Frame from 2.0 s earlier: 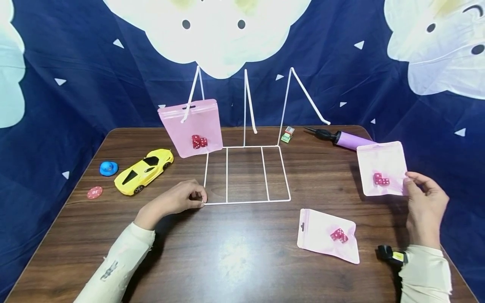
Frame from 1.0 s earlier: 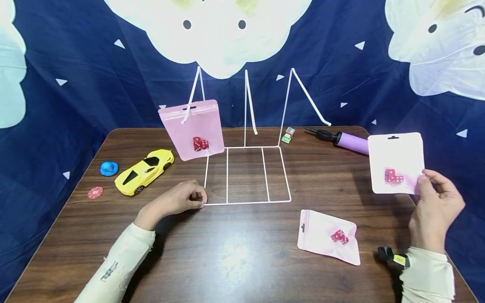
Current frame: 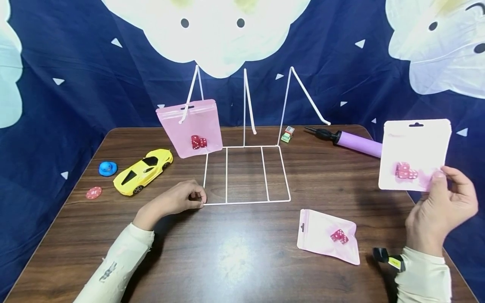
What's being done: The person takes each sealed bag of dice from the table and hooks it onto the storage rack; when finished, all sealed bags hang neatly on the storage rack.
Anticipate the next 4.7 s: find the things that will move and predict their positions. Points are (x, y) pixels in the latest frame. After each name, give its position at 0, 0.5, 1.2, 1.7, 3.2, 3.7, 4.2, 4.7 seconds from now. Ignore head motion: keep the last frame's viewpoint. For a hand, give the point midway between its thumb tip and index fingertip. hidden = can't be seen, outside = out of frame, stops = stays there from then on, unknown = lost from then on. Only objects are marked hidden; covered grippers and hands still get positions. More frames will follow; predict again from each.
pink sealed bag of red dice: (414, 156) (407, 154) (397, 153) (375, 153) (296, 162) (276, 166) (268, 168) (260, 169)
right hand: (435, 170) (428, 167) (415, 167) (394, 166) (322, 169) (302, 172) (295, 174) (287, 175)

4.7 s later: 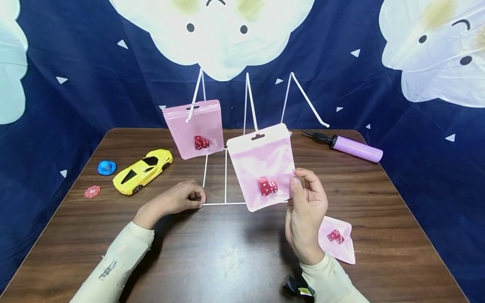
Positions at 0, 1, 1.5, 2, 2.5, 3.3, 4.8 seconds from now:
pink sealed bag of red dice: (263, 167) (255, 140) stops
right hand: (287, 175) (298, 169) (297, 170) (298, 170) (291, 176) (289, 184) (322, 203)

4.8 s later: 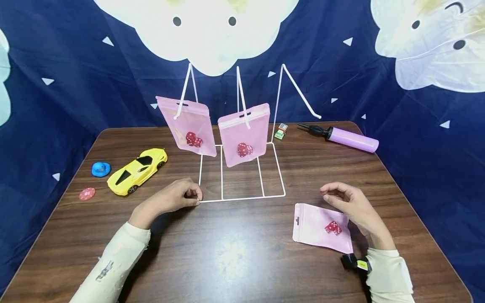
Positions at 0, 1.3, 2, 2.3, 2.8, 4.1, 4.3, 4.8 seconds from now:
pink sealed bag of red dice: (323, 228) (323, 228) (322, 227) (322, 228) (322, 227) (330, 196) (336, 187) (356, 172)
right hand: (318, 196) (332, 208) (329, 211) (329, 211) (331, 212) (347, 195) (354, 190) (376, 180)

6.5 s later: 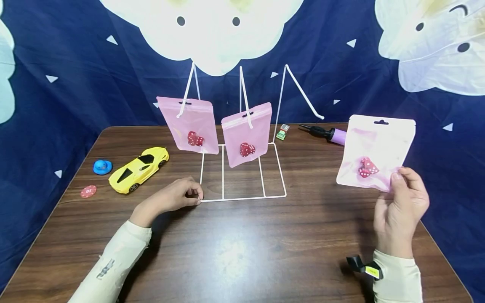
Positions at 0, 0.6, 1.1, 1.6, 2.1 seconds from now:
pink sealed bag of red dice: (376, 153) (357, 153) (345, 152) (326, 150) (320, 148)
right hand: (390, 171) (373, 170) (360, 168) (344, 165) (337, 164)

